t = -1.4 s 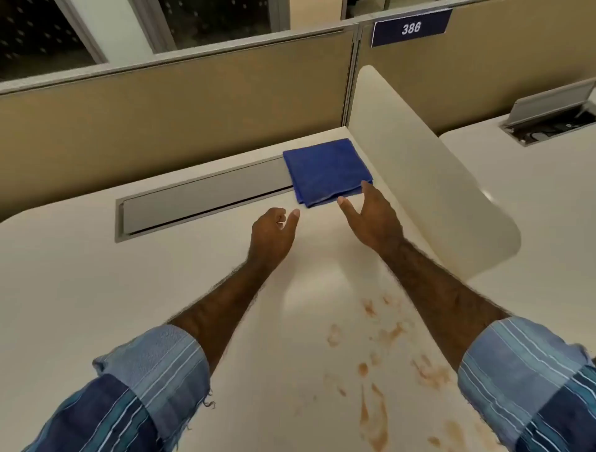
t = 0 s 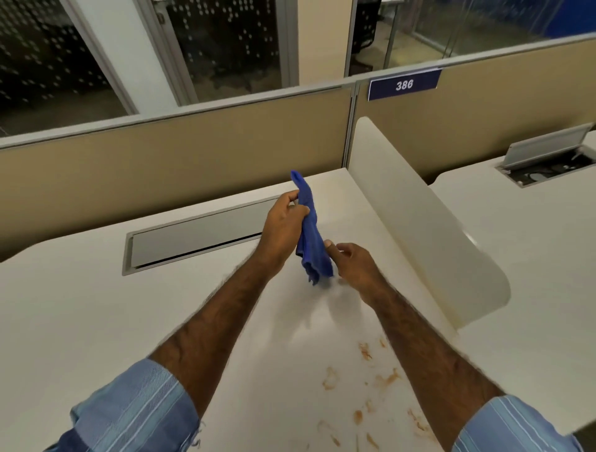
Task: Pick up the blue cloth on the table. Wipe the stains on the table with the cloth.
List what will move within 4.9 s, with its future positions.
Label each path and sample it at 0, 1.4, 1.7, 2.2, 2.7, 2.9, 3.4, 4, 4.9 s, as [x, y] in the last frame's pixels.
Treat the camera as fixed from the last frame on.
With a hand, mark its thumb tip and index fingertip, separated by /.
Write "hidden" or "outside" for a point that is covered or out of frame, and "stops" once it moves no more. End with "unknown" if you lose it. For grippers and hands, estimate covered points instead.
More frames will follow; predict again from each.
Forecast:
blue cloth: [311, 233] outside outside outside outside outside [286, 401] [259, 411] [266, 442]
left hand: [303, 207]/[304, 195] outside outside outside/[166, 444] outside/[166, 444] outside/[164, 445] outside/[155, 445] [175, 446]/[164, 415] [178, 442]/[165, 410]
right hand: [325, 239]/[333, 250] outside outside outside/[264, 440] outside outside/[221, 451] [235, 423]/[267, 363] [219, 447]/[231, 377] outside/[236, 386]

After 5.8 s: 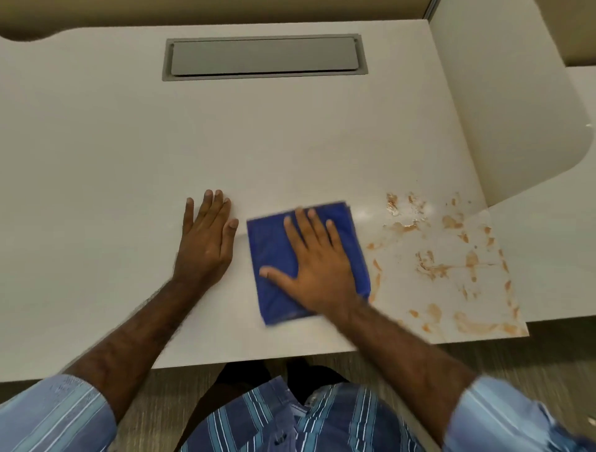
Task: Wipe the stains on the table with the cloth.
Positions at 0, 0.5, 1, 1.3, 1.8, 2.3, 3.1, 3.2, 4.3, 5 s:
blue cloth: [308, 262] [316, 317] [296, 324] [354, 276] [346, 297] [302, 307] [346, 167] [315, 215] [328, 282] [353, 207]
left hand: [229, 221]/[221, 198] [249, 225]/[237, 197] [247, 225]/[238, 199] [250, 226]/[240, 199] [251, 226]/[240, 197] [253, 212]/[243, 196] [264, 195]/[247, 172] [263, 194]/[247, 173] [275, 188]/[257, 167] [274, 188]/[256, 166]
right hand: [267, 267]/[294, 216] [283, 309]/[323, 266] [257, 317]/[307, 279] [313, 254]/[370, 238] [306, 284]/[355, 251] [262, 312]/[295, 260] [304, 179]/[337, 144] [281, 224]/[307, 179] [285, 289]/[312, 232] [317, 209]/[353, 174]

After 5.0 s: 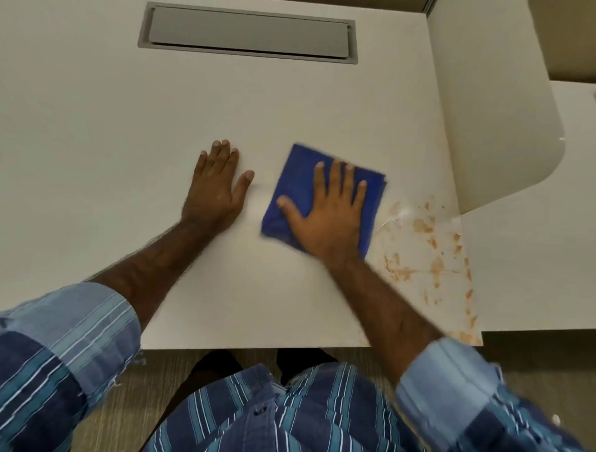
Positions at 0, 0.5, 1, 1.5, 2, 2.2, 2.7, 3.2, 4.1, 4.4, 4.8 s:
blue cloth: [324, 201] [315, 206] [344, 199] [349, 186] [315, 233] [310, 294] [285, 269] [311, 300] [338, 312] [354, 240] [312, 293]
left hand: [244, 174]/[229, 149] [262, 165]/[246, 145] [275, 167]/[262, 145] [271, 166]/[261, 145] [268, 164]/[261, 145] [267, 177]/[260, 154] [255, 200]/[253, 177] [259, 207]/[254, 179] [297, 204]/[299, 177] [295, 203]/[297, 177] [294, 199]/[298, 174]
right hand: [286, 200]/[328, 167] [287, 199]/[315, 160] [305, 196]/[345, 163] [320, 175]/[351, 143] [279, 229]/[308, 189] [268, 298]/[297, 248] [247, 263]/[299, 232] [274, 274]/[338, 262] [305, 287]/[365, 265] [314, 222]/[372, 203] [271, 288]/[315, 243]

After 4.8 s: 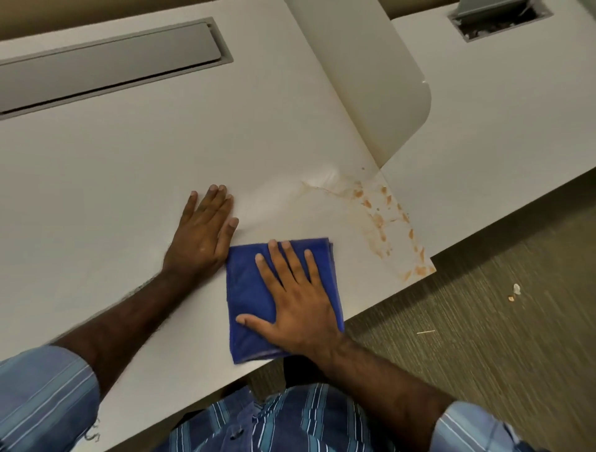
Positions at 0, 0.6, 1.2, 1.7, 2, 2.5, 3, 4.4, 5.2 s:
blue cloth: [283, 298] [316, 164] [287, 265] [314, 158] [298, 263] [286, 210] [310, 197] [343, 278] [363, 281]
left hand: [229, 220]/[223, 193] [232, 219]/[216, 187] [227, 216]/[208, 185] [228, 216]/[205, 188] [219, 214]/[204, 190] [220, 195]/[202, 178] [225, 196]/[202, 176] [277, 227]/[259, 198] [277, 226]/[261, 197]
right hand: [243, 312]/[266, 252] [279, 166]/[313, 129] [252, 288]/[254, 229] [280, 166]/[306, 129] [268, 286]/[278, 231] [259, 228]/[246, 183] [279, 204]/[303, 164] [310, 273]/[349, 241] [332, 292]/[357, 244]

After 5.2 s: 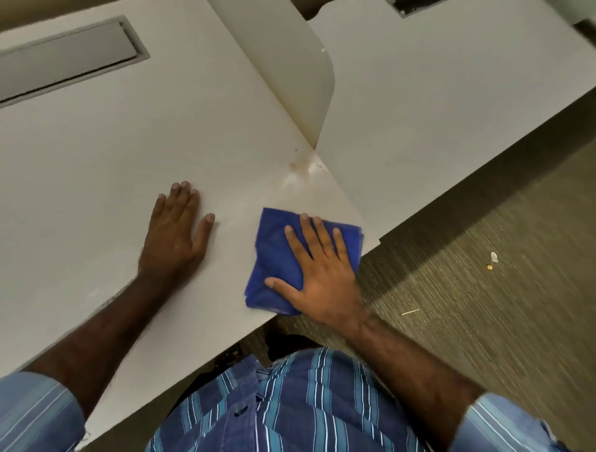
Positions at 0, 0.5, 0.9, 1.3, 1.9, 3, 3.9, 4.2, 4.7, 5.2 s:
blue cloth: [303, 262] [248, 151] [274, 168] [303, 235] [231, 119] [178, 269] [295, 210] [221, 269] [134, 288] [277, 183]
left hand: [205, 218]/[188, 191] [205, 215]/[187, 190] [205, 216]/[188, 190] [205, 216]/[188, 190] [205, 217]/[189, 190] [54, 297]/[34, 273] [56, 295]/[33, 272] [57, 294]/[32, 272] [47, 297]/[30, 272] [50, 295]/[32, 271]
right hand: [270, 278]/[293, 226] [222, 165]/[218, 120] [252, 174]/[275, 136] [268, 242]/[294, 195] [203, 124]/[227, 86] [136, 325]/[160, 251] [261, 194]/[289, 166] [173, 281]/[196, 227] [91, 300]/[79, 256] [243, 172]/[269, 144]

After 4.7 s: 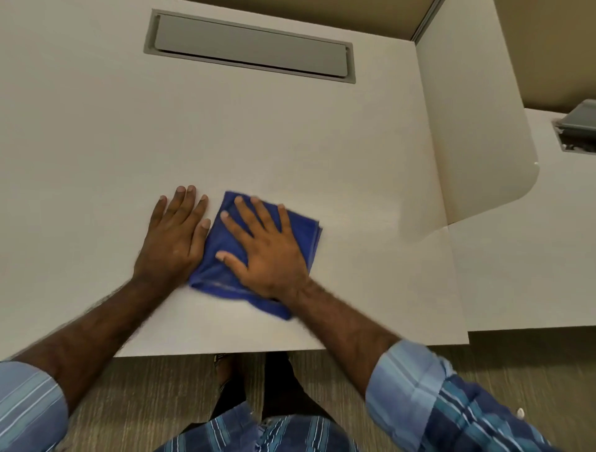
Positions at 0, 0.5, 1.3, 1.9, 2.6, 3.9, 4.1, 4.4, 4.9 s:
blue cloth: [257, 253] [407, 237] [392, 227] [306, 156] [394, 196] [311, 327] [332, 331] [413, 326] [386, 333]
left hand: [200, 223]/[196, 196] [204, 223]/[198, 197] [259, 189]/[250, 162] [256, 188]/[246, 161] [258, 188]/[248, 162] [312, 281]/[318, 253] [330, 284]/[335, 255] [356, 299]/[363, 269] [383, 287]/[391, 263]
right hand: [227, 245]/[235, 206] [388, 214]/[416, 201] [362, 211]/[391, 185] [272, 159]/[286, 123] [366, 187]/[397, 169] [282, 315]/[322, 296] [320, 315]/[352, 299] [424, 324]/[451, 322] [373, 319]/[408, 323]

